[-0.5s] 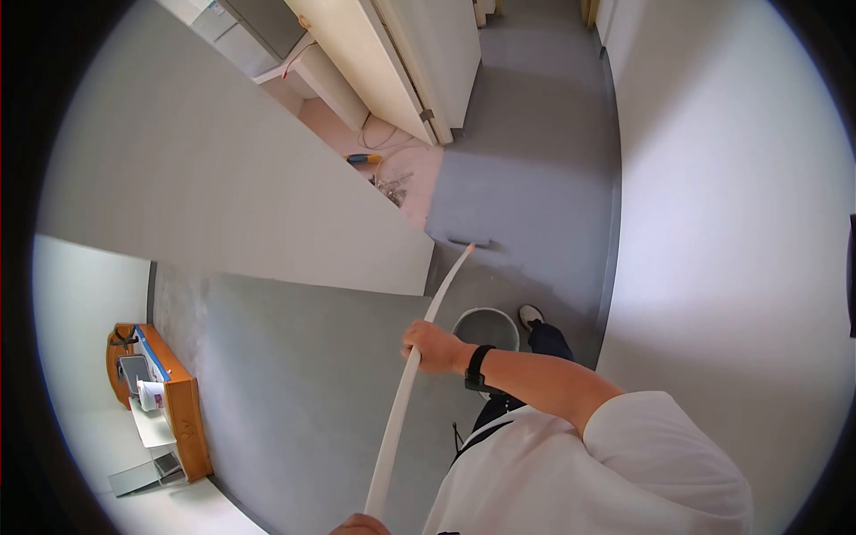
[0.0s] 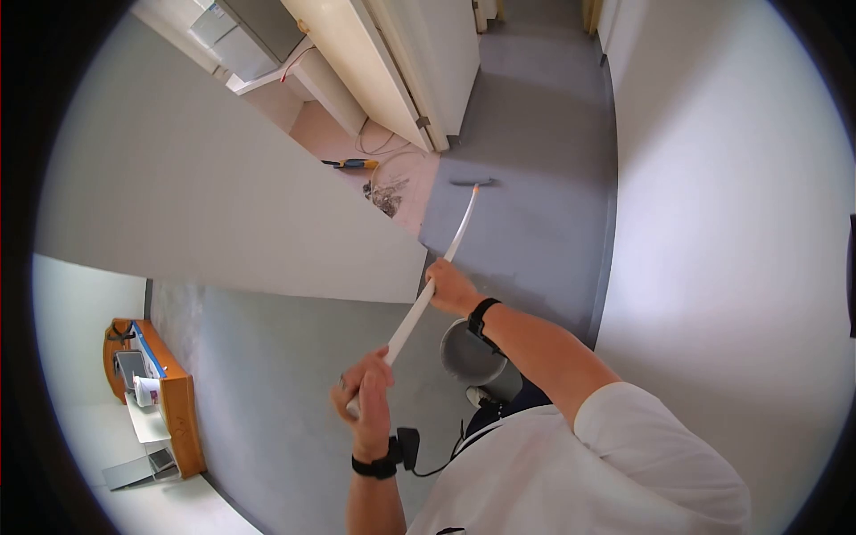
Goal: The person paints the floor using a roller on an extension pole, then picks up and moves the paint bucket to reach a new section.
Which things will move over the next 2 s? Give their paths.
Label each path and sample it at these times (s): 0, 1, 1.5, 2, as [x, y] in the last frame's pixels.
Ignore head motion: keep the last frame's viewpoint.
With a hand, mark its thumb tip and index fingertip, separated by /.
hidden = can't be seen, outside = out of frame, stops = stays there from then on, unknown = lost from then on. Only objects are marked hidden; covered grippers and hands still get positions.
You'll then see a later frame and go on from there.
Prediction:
paint roller on white extension pole: [451, 251] [544, 138] [565, 248] [414, 509]
left hand: [370, 377]/[381, 385] [511, 185]/[503, 202] [521, 488]/[518, 498] outside
right hand: [429, 289]/[433, 284] [500, 195]/[499, 191] [497, 296]/[506, 292] [399, 481]/[400, 475]

